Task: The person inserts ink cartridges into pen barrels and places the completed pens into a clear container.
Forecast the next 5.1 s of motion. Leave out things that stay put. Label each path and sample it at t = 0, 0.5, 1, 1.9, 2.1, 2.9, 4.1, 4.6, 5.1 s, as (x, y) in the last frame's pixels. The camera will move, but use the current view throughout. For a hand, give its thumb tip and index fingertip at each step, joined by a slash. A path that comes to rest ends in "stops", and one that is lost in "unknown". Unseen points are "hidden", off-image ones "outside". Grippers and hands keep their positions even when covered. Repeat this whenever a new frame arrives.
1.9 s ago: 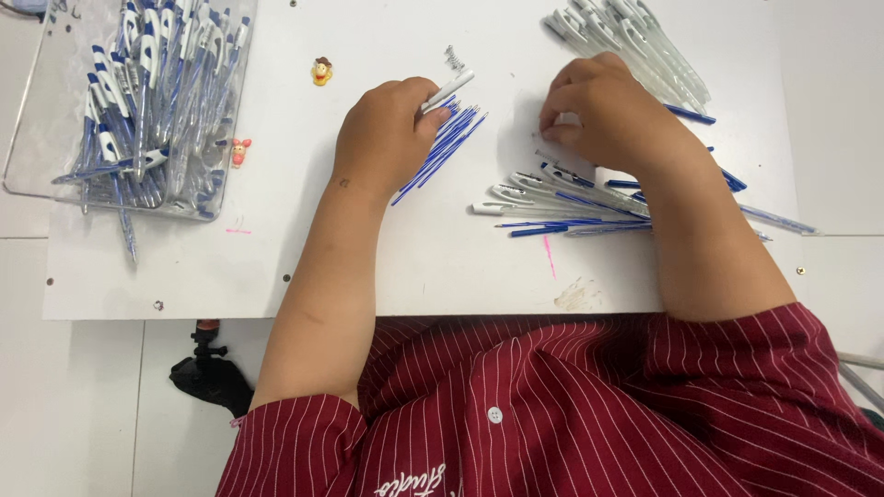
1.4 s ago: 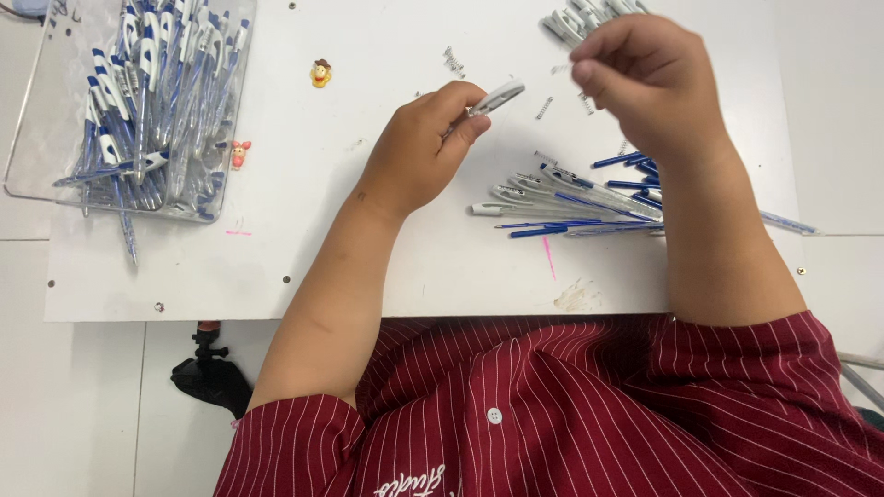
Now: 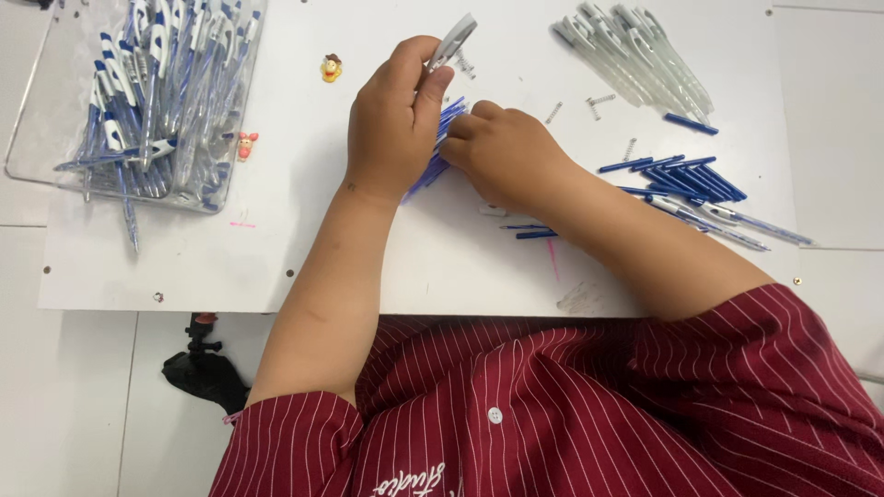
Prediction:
clear pen barrel with white clip: (445, 52) (448, 62) (501, 102) (497, 109) (500, 111) (509, 110) (505, 127) (501, 128) (93, 2)
dark blue pen plunger tube: (624, 164) (624, 164) (624, 164) (624, 164) (619, 158) (589, 78) (554, 104) hidden hidden
left hand: (438, 71)/(439, 66) (442, 79)/(441, 75) (489, 117)/(494, 113) (495, 120)/(493, 114) (495, 120)/(494, 118) (500, 126)/(498, 127) (495, 143)/(484, 162) (495, 145)/(480, 160) (92, 27)/(97, 18)
right hand: (471, 157)/(462, 160) (487, 155)/(462, 150) (623, 51)/(643, 41) (626, 165)/(615, 144) (610, 174)/(600, 158) (611, 67)/(612, 61) (562, 103)/(552, 109) (554, 103)/(547, 125) (688, 46)/(679, 44)

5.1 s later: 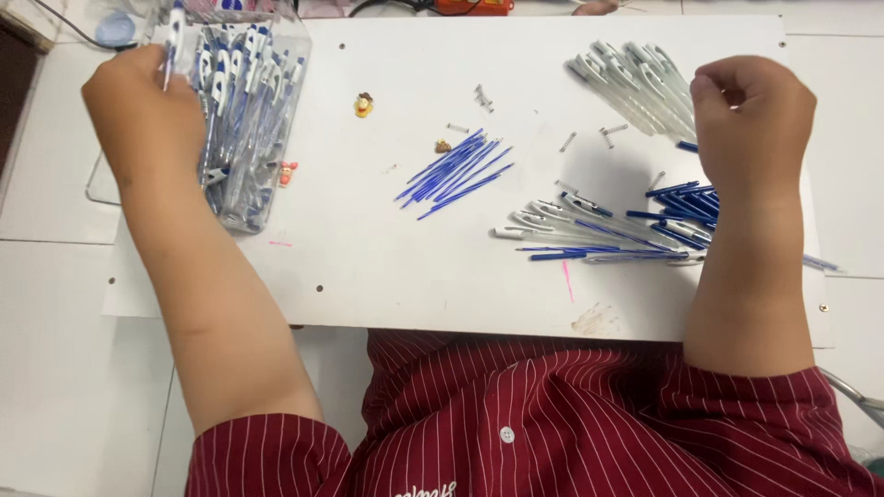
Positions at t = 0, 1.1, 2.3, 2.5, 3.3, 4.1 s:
clear pen barrel with white clip: hidden (610, 103) (521, 117) (518, 118) (535, 152) (475, 85)
left hand: (169, 76)/(173, 68) (434, 102)/(443, 107) (503, 130)/(503, 142) (502, 127)/(518, 125) (519, 149)/(527, 164) (457, 93)/(471, 95)
right hand: (704, 81)/(696, 80) (649, 133)/(643, 134) (566, 146)/(558, 146) (580, 131)/(571, 128) (569, 139)/(561, 130) (511, 188)/(504, 193)

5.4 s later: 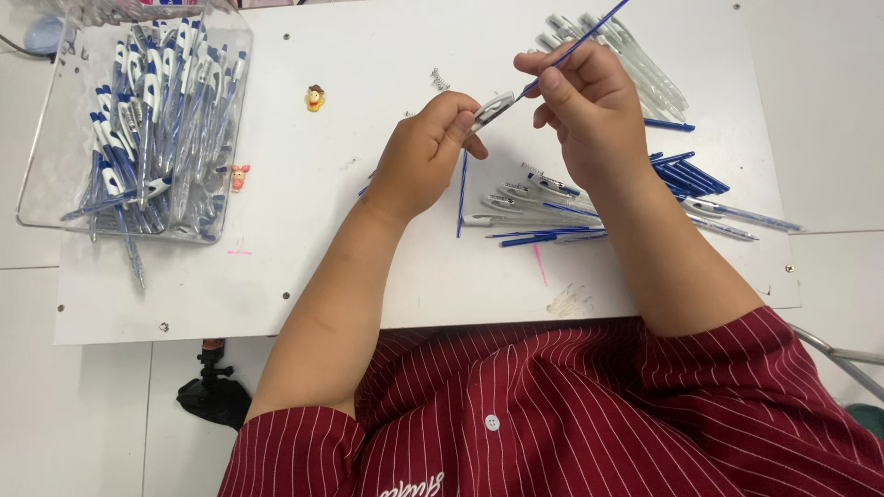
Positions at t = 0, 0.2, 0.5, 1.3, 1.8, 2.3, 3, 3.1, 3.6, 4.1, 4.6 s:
clear pen barrel with white clip: (485, 116) (485, 116) (486, 115) (465, 96) (480, 111) (485, 114) (495, 131) (495, 129) (488, 122) (449, 73) (137, 87)
dark blue pen plunger tube: (668, 124) (668, 124) (668, 124) (648, 131) (574, 103) (544, 84) (536, 95) (535, 96) (530, 103) hidden hidden
left hand: (466, 115)/(480, 123) (466, 113)/(480, 124) (468, 116)/(483, 126) (445, 103)/(454, 106) (460, 113)/(472, 124) (463, 116)/(477, 124) (478, 132)/(477, 150) (477, 130)/(482, 144) (465, 143)/(469, 146) (423, 106)/(428, 93) (141, 109)/(124, 93)
right hand: (543, 72)/(549, 69) (544, 73)/(549, 67) (519, 97)/(519, 92) (655, 141)/(643, 132) (583, 87)/(573, 55) (568, 70)/(581, 63) (523, 110)/(530, 124) (523, 106)/(531, 121) (542, 96)/(533, 102) (570, 70)/(553, 62) (618, 65)/(611, 57)

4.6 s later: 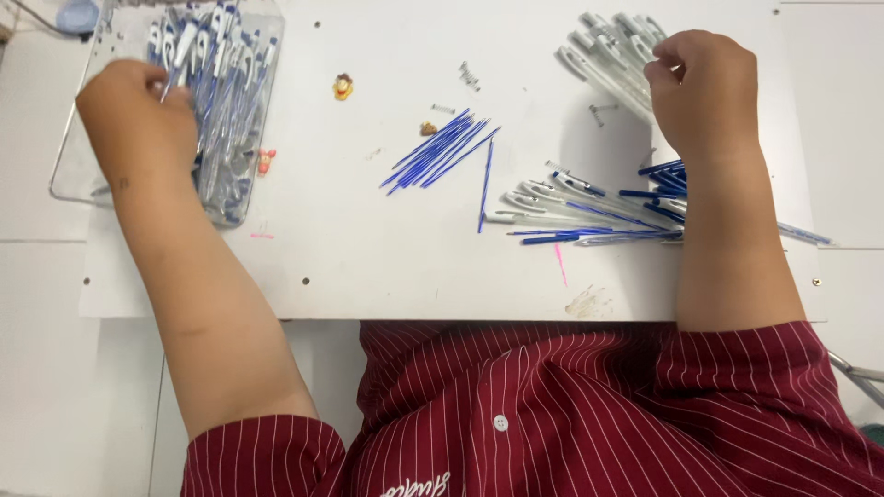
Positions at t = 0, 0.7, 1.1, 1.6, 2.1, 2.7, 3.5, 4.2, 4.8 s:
clear pen barrel with white clip: (599, 81) (597, 78) (593, 85) (559, 57) (393, 42) (431, 68) (499, 106) (509, 120) (477, 78)
small metal spring: (443, 108) (443, 108) (443, 108) (443, 108) (443, 108) (481, 101) (552, 88) hidden hidden
left hand: (178, 88)/(164, 72) (191, 81)/(182, 62) (179, 81)/(173, 48) (476, 86)/(470, 50) (394, 66)/(392, 30) (419, 84)/(432, 70) (482, 123)/(502, 103) (490, 136)/(514, 115) (468, 102)/(482, 85)
right hand: (661, 67)/(654, 58) (617, 106)/(619, 91) (624, 107)/(618, 88) (573, 101)/(571, 94) (521, 93)/(514, 79) (451, 93)/(456, 106) (572, 91)/(567, 78) (555, 106)/(551, 92) (531, 129)/(522, 121)

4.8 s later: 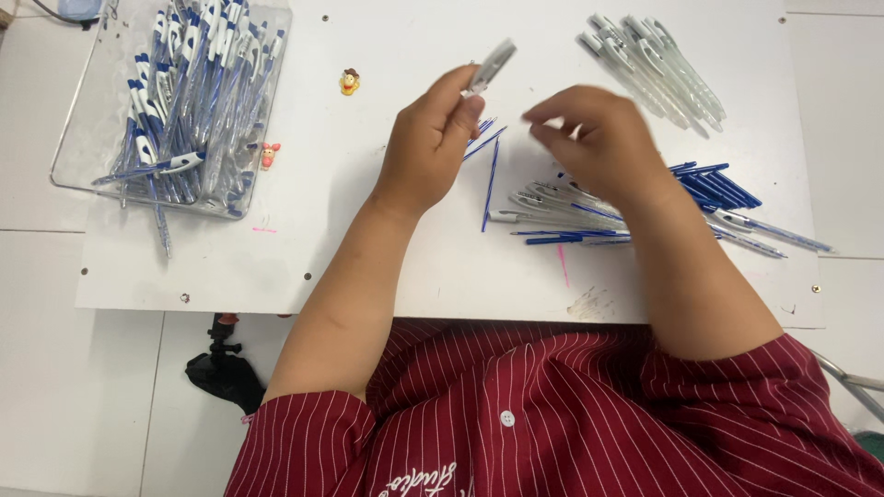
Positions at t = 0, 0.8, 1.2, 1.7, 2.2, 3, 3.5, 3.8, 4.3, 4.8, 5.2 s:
clear pen barrel with white clip: (482, 77) (483, 80) (511, 106) (510, 106) (500, 101) (503, 105) (519, 124) stops
thin blue ink cartridge: (490, 184) (573, 76) (655, 45) (550, 80) (508, 97) (510, 101) (529, 119) hidden hidden hidden hidden
dark blue pen plunger tube: hidden hidden hidden hidden hidden (600, 127) (616, 74) (601, 86) (586, 92) (561, 113) (562, 108)
left hand: (475, 101)/(488, 84) (475, 105)/(487, 76) (496, 126)/(514, 115) (497, 128)/(512, 116) (484, 123)/(485, 108) (486, 125)/(491, 117) (503, 141)/(513, 138) (504, 142)/(514, 138) (505, 143)/(512, 142) (504, 150)/(508, 161) (501, 148)/(503, 156)
right hand: (534, 129)/(526, 121) (578, 95)/(557, 76) (638, 48)/(652, 48) (556, 108)/(555, 92) (636, 168)/(638, 156) (603, 141)/(601, 130) (637, 68)/(652, 55) (618, 77)/(631, 65) (589, 91)/(601, 80) (567, 112)/(544, 109) (576, 102)/(567, 105)

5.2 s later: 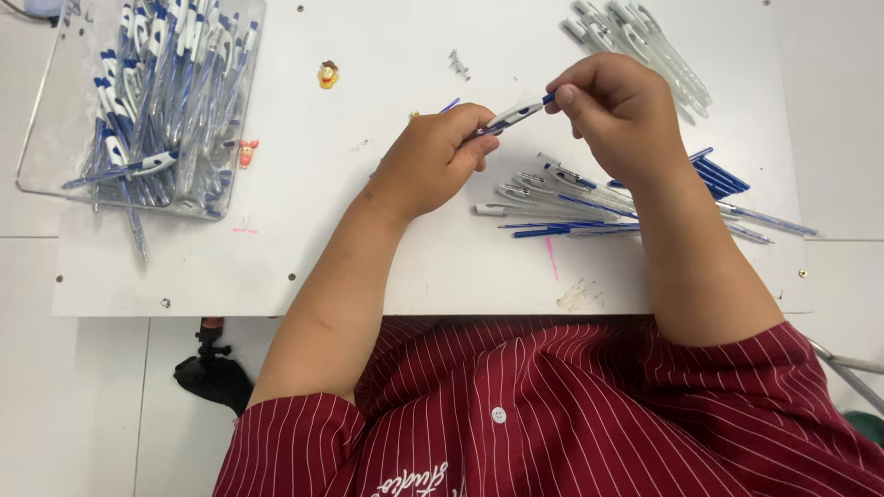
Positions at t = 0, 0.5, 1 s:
clear pen barrel with white clip: (503, 121) (497, 123) (68, 22)
left hand: (487, 140)/(490, 149) (485, 140)/(485, 144) (64, 50)/(65, 29)
right hand: (563, 91)/(553, 94) (550, 94)/(542, 100) (733, 16)/(724, 1)

